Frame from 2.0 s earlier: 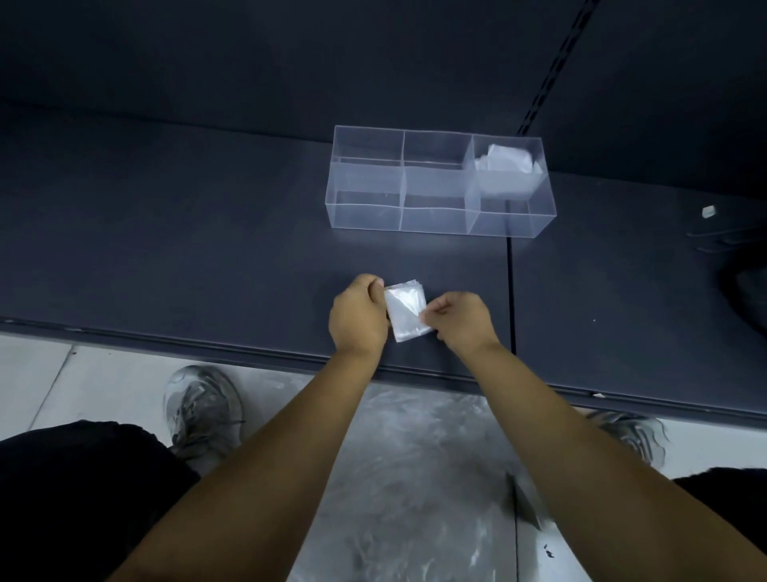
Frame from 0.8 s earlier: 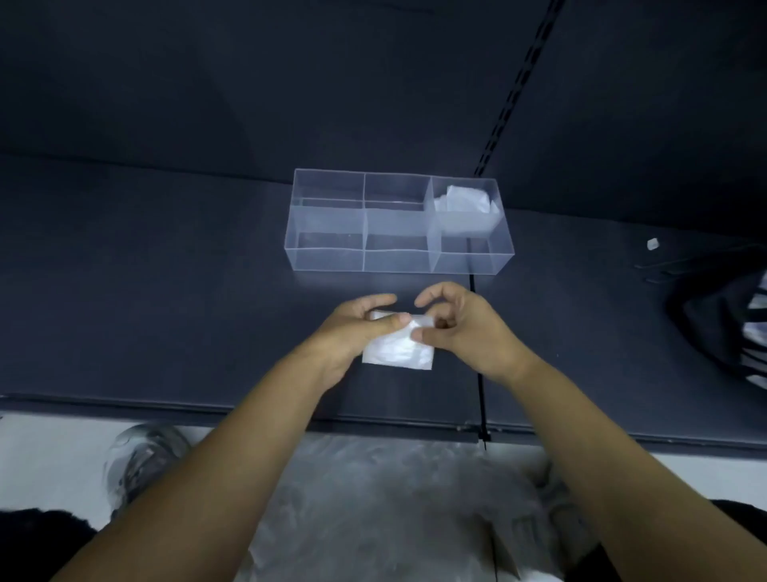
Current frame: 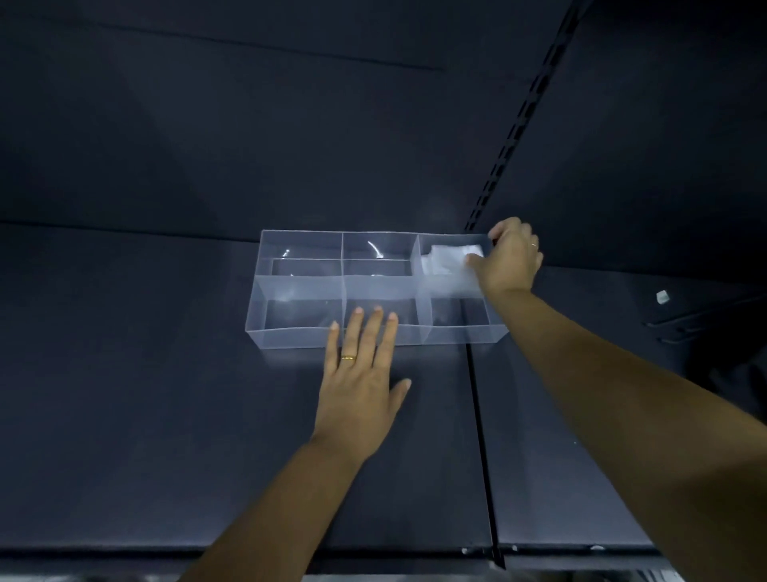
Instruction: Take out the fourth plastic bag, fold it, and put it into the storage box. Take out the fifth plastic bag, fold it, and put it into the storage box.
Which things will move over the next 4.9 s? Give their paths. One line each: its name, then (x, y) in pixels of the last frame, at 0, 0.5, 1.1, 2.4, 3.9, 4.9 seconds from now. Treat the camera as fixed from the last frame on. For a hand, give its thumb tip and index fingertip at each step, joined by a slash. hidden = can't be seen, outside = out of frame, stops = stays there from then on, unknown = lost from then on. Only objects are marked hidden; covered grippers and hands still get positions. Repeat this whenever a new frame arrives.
left hand: (407, 374)/(389, 312) (401, 374)/(385, 315) (299, 529)/(275, 467) (295, 494)/(332, 481) (371, 506)/(384, 511) (317, 493)/(336, 491)
right hand: (473, 256)/(488, 240) (467, 263)/(480, 256) outside (452, 526)/outside outside/(433, 539) (569, 488)/(582, 514)

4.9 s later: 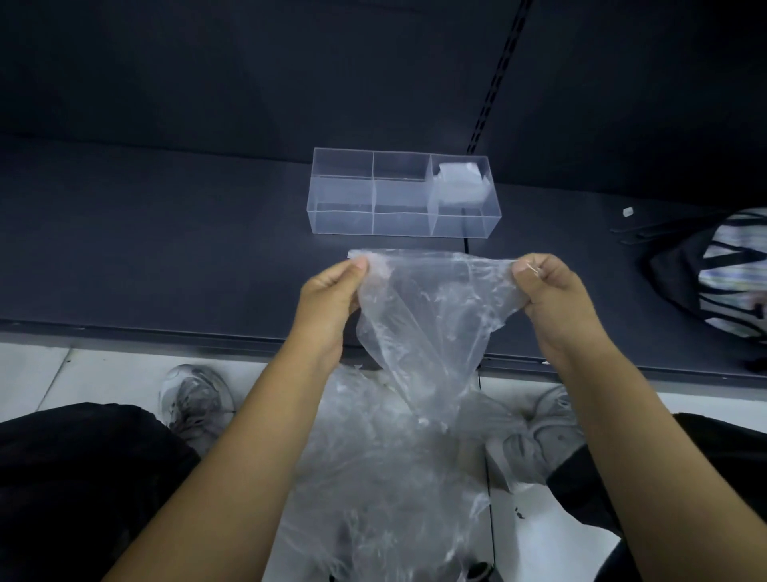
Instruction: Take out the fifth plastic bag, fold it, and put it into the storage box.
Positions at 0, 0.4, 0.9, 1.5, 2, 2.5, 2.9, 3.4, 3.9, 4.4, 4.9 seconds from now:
translucent plastic bag: (434, 322) (422, 359) (381, 344) (364, 337) (369, 325) (379, 308) (367, 300) (365, 307) (386, 304) stops
left hand: (365, 262)/(376, 261) (340, 263)/(337, 259) (341, 269)/(333, 291) (314, 284)/(317, 295) (299, 282)/(302, 288) (329, 260)/(324, 265) (308, 249)/(312, 264) (295, 337)/(302, 363) (317, 353)/(317, 359) (328, 351)/(325, 363) (338, 321)/(336, 298)
right hand: (510, 269)/(513, 272) (476, 256)/(477, 264) (499, 258)/(502, 270) (432, 301)/(435, 306) (482, 265)/(471, 281) (492, 262)/(492, 254) (499, 263)/(496, 267) (471, 357)/(467, 363) (508, 353)/(506, 354) (527, 348)/(518, 353) (449, 319)/(453, 299)

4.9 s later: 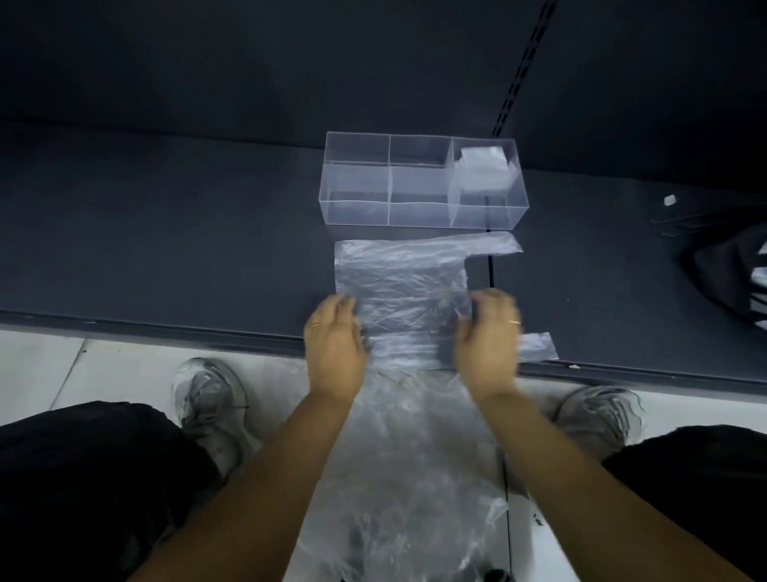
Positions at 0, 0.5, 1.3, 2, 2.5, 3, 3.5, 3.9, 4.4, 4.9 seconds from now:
translucent plastic bag: (404, 302) (406, 303) (414, 298) (407, 297) (405, 300) (402, 299) (398, 285) stops
left hand: (351, 320)/(349, 295) (375, 324)/(354, 297) (388, 271)/(361, 238) (375, 279)/(362, 252) (345, 358)/(361, 346) (341, 307)/(342, 309) (333, 253)/(332, 263) (373, 257)/(376, 237) (395, 293)/(377, 253) (396, 295)/(362, 250)
right hand: (470, 319)/(474, 298) (489, 307)/(512, 290) (515, 231)/(519, 229) (399, 291)/(394, 264) (461, 381)/(468, 348) (513, 341)/(517, 352) (510, 274)/(509, 284) (511, 272)/(518, 292) (420, 264)/(421, 240) (469, 280)/(492, 251)

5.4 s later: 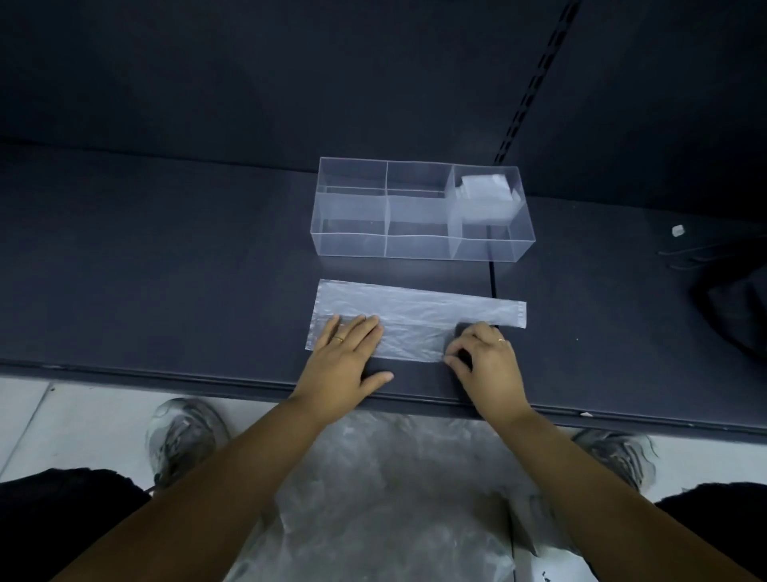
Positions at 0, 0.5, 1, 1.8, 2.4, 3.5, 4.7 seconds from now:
translucent plastic bag: (395, 322) (405, 331) (408, 333) (416, 329) (419, 329) (427, 357) (392, 353)
left hand: (391, 370)/(381, 322) (369, 368)/(381, 359) (334, 335)/(336, 349) (393, 367)/(365, 320) (395, 365)/(366, 321) (441, 403)/(421, 336) (337, 304)/(340, 294)
right hand: (449, 361)/(451, 359) (421, 386)/(427, 323) (461, 327)/(469, 348) (463, 315)/(466, 311) (451, 333)/(466, 298) (527, 387)/(528, 371) (433, 370)/(438, 367)

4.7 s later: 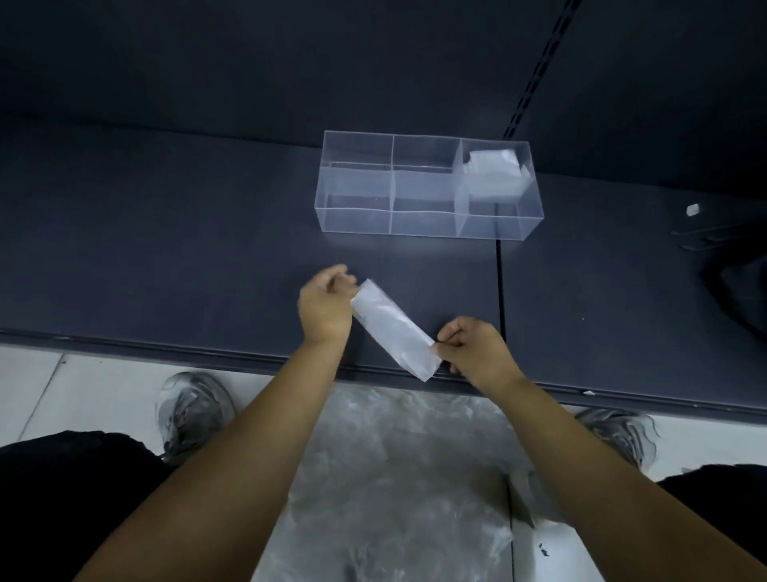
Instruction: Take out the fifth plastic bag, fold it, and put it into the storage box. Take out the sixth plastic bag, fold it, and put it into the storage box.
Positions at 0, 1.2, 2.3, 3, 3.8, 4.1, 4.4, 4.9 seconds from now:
translucent plastic bag: (395, 330) (399, 313) (393, 314) (490, 197) (492, 167) (499, 164) (503, 170) (503, 170)
left hand: (341, 280)/(344, 271) (395, 289)/(401, 300) (392, 313)/(363, 290) (432, 202)/(433, 191) (443, 253)/(432, 202) (436, 256)/(424, 209) (369, 341)/(352, 303) (359, 369)/(340, 323)
right hand: (436, 347)/(442, 344) (413, 324)/(416, 317) (407, 318)/(416, 310) (509, 181)/(511, 188) (503, 159)/(504, 173) (506, 158)/(508, 168) (429, 345)/(433, 350) (422, 495)/(424, 496)

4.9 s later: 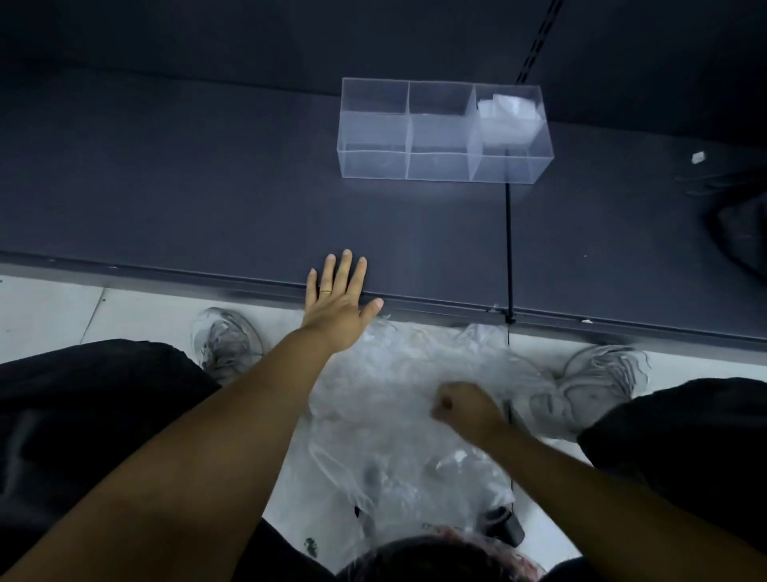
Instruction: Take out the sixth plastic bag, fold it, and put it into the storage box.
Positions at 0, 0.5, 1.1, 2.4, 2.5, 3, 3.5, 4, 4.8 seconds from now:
translucent plastic bag: (419, 420) (463, 297) (493, 309) (464, 280) (470, 275) (456, 250) (406, 265) (408, 255) (395, 269)
left hand: (377, 298)/(359, 258) (439, 246)/(443, 255) (502, 249)/(472, 231) (362, 230)/(337, 210) (372, 201)/(338, 176) (441, 174)/(443, 178) (362, 204)/(366, 207) (339, 181)/(347, 186) (302, 280)/(297, 293)
right hand: (432, 411)/(435, 411) (504, 218)/(489, 245) (542, 239)/(515, 246) (543, 208)/(544, 208) (531, 198)/(529, 197) (517, 195)/(505, 165) (484, 248)/(484, 258) (541, 205)/(549, 201) (478, 334)/(481, 359)

